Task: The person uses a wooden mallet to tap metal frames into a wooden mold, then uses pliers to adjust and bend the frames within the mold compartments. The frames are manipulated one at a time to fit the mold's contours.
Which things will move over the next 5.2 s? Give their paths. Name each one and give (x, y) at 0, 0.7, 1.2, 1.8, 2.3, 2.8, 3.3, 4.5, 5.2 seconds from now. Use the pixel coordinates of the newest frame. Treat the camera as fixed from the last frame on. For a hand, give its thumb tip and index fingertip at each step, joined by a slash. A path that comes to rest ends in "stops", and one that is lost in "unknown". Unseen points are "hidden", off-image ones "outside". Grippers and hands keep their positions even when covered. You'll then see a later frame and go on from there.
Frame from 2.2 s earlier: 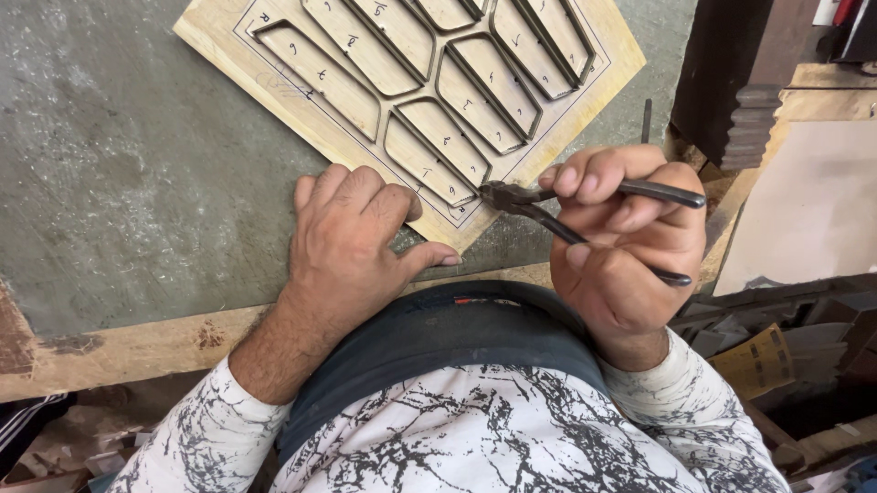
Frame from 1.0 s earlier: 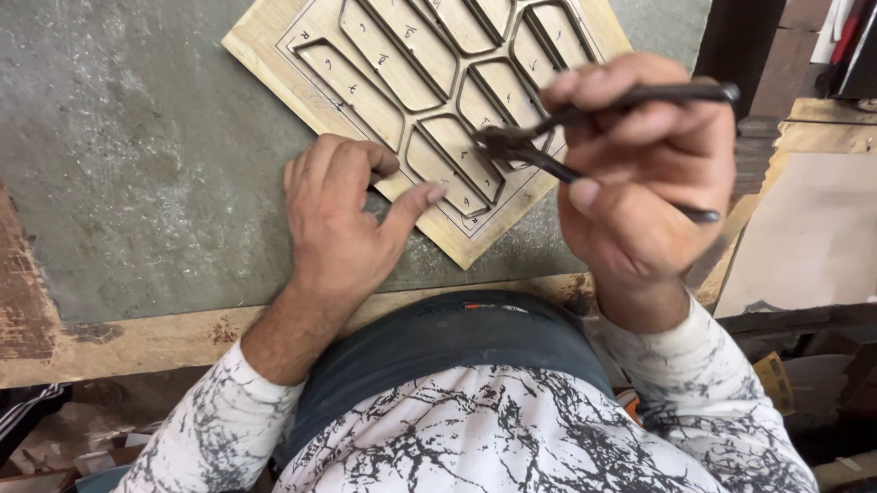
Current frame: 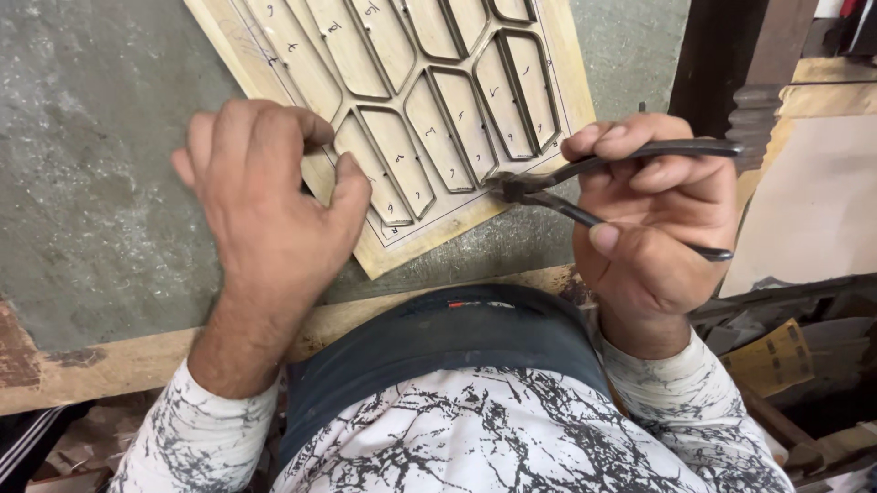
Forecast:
black metal pliers: (589, 192) (564, 197) (565, 191) (564, 223) (509, 183) (457, 173) (430, 142) (557, 174) (609, 174)
left hand: (339, 163)/(316, 148) (445, 257)/(428, 205) (440, 253)/(430, 207) (439, 248)/(424, 208) (439, 246)/(426, 205) (439, 245)/(430, 196) (439, 240)/(431, 187) (438, 248)/(421, 207) (435, 242)/(419, 207)
right hand: (602, 227)/(647, 185) (582, 195)/(617, 206) (594, 185)/(597, 189) (538, 221)/(575, 237) (567, 215)/(494, 157) (499, 192)/(402, 154) (469, 161)/(411, 177) (584, 197)/(625, 99) (652, 178)/(713, 151)

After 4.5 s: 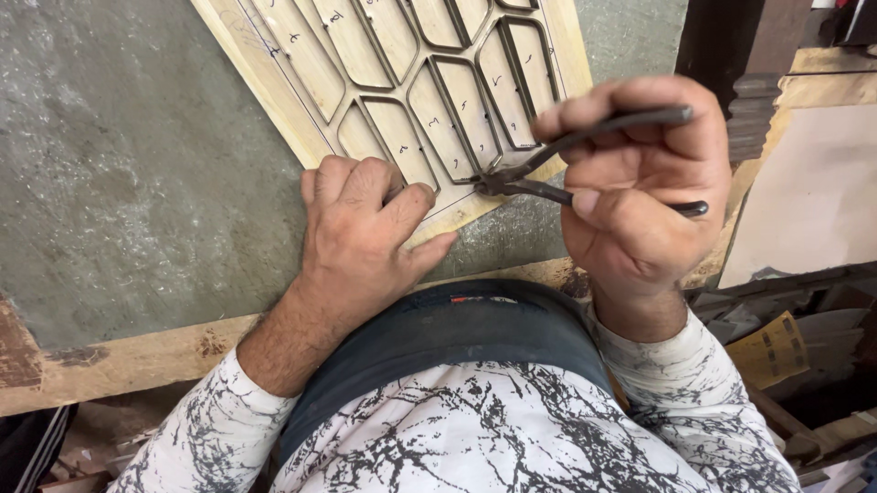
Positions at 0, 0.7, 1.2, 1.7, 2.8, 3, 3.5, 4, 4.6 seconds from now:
black metal pliers: (569, 171) (623, 171) (580, 179) (580, 165) (642, 206) (627, 198) (616, 208) (667, 185) (673, 189)
wooden mold board with metal frames: (391, 48) (385, 49) (390, 58) (400, 58) (408, 72) (410, 71) (410, 75) (411, 71) (373, 71)
left hand: (446, 244)/(429, 204) (442, 239)/(427, 203) (447, 257)/(421, 210) (450, 253)/(424, 223) (486, 267)/(471, 229) (485, 266)/(469, 230) (485, 264)/(464, 238) (478, 261)/(459, 236) (425, 273)/(415, 243)
right hand: (596, 194)/(641, 95) (666, 175)/(731, 149) (604, 210)/(676, 107) (595, 158)/(646, 115) (658, 222)/(726, 211) (646, 243)/(719, 192) (628, 217)/(689, 228) (675, 214)/(740, 179) (681, 223)/(748, 180)

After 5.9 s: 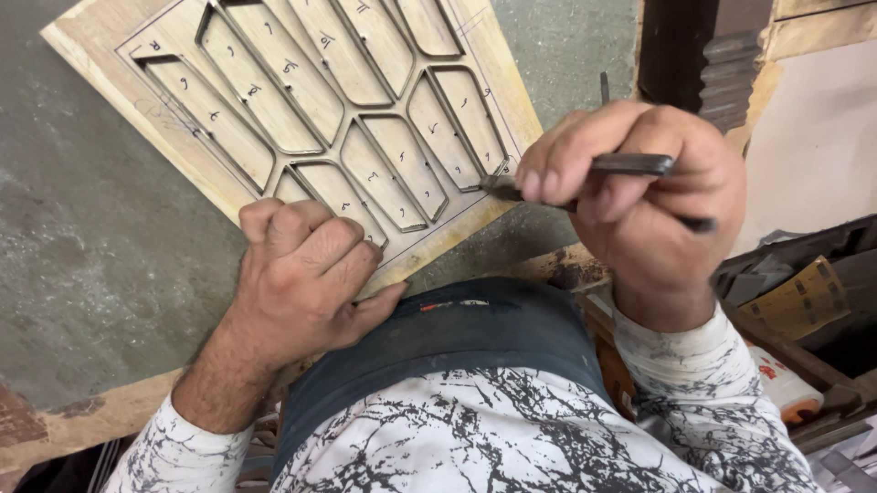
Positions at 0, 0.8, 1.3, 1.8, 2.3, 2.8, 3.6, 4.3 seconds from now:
black metal pliers: (582, 189) (572, 187) (517, 195) (454, 180) (415, 150) (386, 153) (618, 182) (569, 210)
right hand: (597, 177)/(620, 202) (584, 191)/(629, 196) (557, 214)/(499, 175) (491, 189)/(416, 204) (455, 160)/(383, 180) (430, 153)/(344, 166) (654, 167)/(715, 140) (590, 190)/(643, 213)

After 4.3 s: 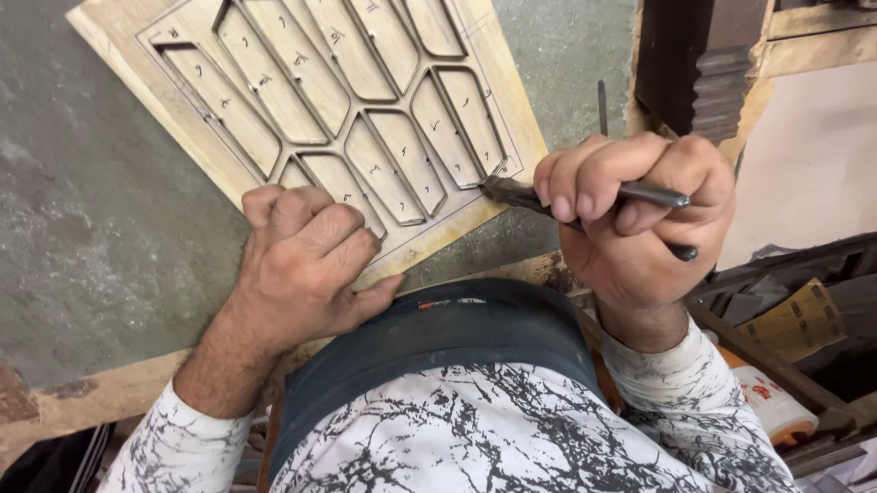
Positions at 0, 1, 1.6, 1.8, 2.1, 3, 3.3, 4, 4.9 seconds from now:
black metal pliers: (575, 208) (595, 200) (560, 179) (580, 193) (588, 227) (581, 205) (575, 203) (570, 210) (583, 203)
left hand: (390, 282)/(371, 256) (407, 301)/(380, 238) (426, 264)/(426, 207) (435, 251)/(430, 205) (446, 241)/(430, 190) (446, 243)/(428, 194) stops
right hand: (597, 189)/(648, 213) (614, 224)/(666, 181) (576, 175)/(613, 147) (600, 218)/(649, 153) (593, 233)/(643, 229) (585, 243)/(641, 205) (580, 242)/(659, 207) (587, 208)/(642, 192) (602, 189)/(632, 190)

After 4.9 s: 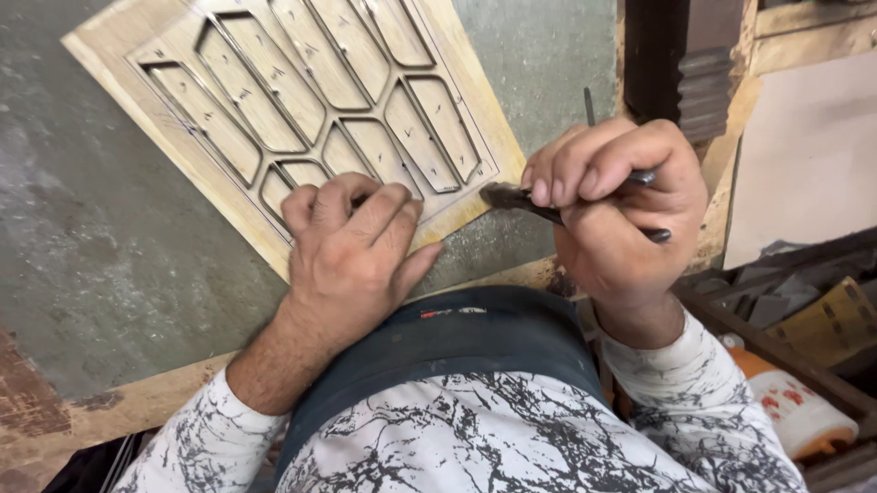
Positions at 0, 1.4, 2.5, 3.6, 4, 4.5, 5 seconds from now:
black metal pliers: (562, 203) (518, 165) (493, 189) (484, 140) (481, 146) (508, 131) (516, 120)
wooden mold board with metal frames: (304, 99) (317, 139) stops
left hand: (433, 251)/(417, 205) (299, 213)/(198, 134) (297, 218)/(208, 143) (294, 217)/(211, 147) stops
right hand: (582, 189)/(607, 188) (526, 189)/(577, 152) (509, 185)/(563, 160) (513, 163)/(548, 113) (513, 134)/(556, 95) (540, 118)/outside (542, 107)/outside

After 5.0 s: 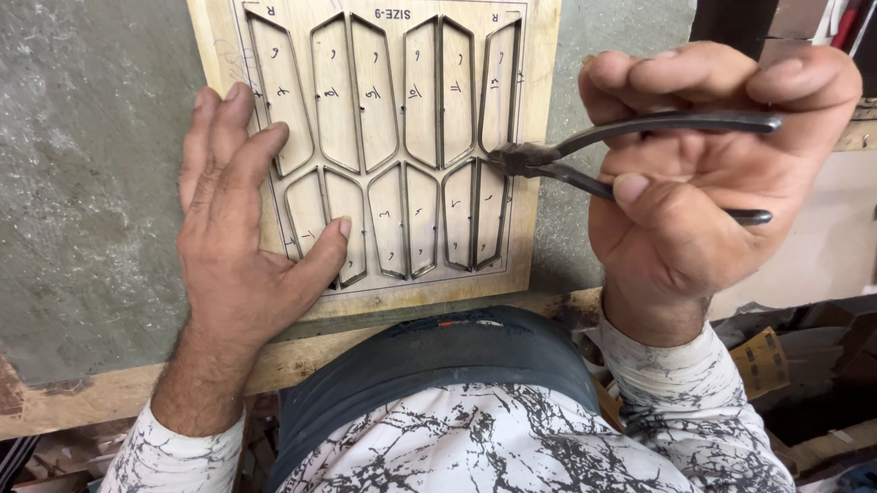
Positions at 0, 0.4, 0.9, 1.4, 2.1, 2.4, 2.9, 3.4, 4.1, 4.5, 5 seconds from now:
black metal pliers: (610, 162) (589, 204) (583, 203) (569, 177) (526, 223) (561, 217) (573, 215) (496, 219) (527, 216) (489, 249) (509, 191)
left hand: (338, 212)/(281, 134) (348, 216)/(289, 137) (358, 230)/(298, 155) (368, 234)/(305, 163) (373, 235)/(302, 162) (371, 234)/(301, 163) (367, 231)/(303, 158) (370, 229)/(305, 156) (372, 232)/(302, 155) (370, 228)/(300, 155) (366, 227)/(299, 153)
right hand: (641, 155)/(768, 79) (618, 197)/(706, 164) (608, 211)/(658, 232) (567, 213)/(633, 182) (530, 243)/(573, 281) (575, 249)/(620, 276) (583, 227)/(656, 236) (532, 231)/(561, 256) (555, 215)/(628, 221) (520, 254)/(567, 252) (542, 209)/(595, 188)

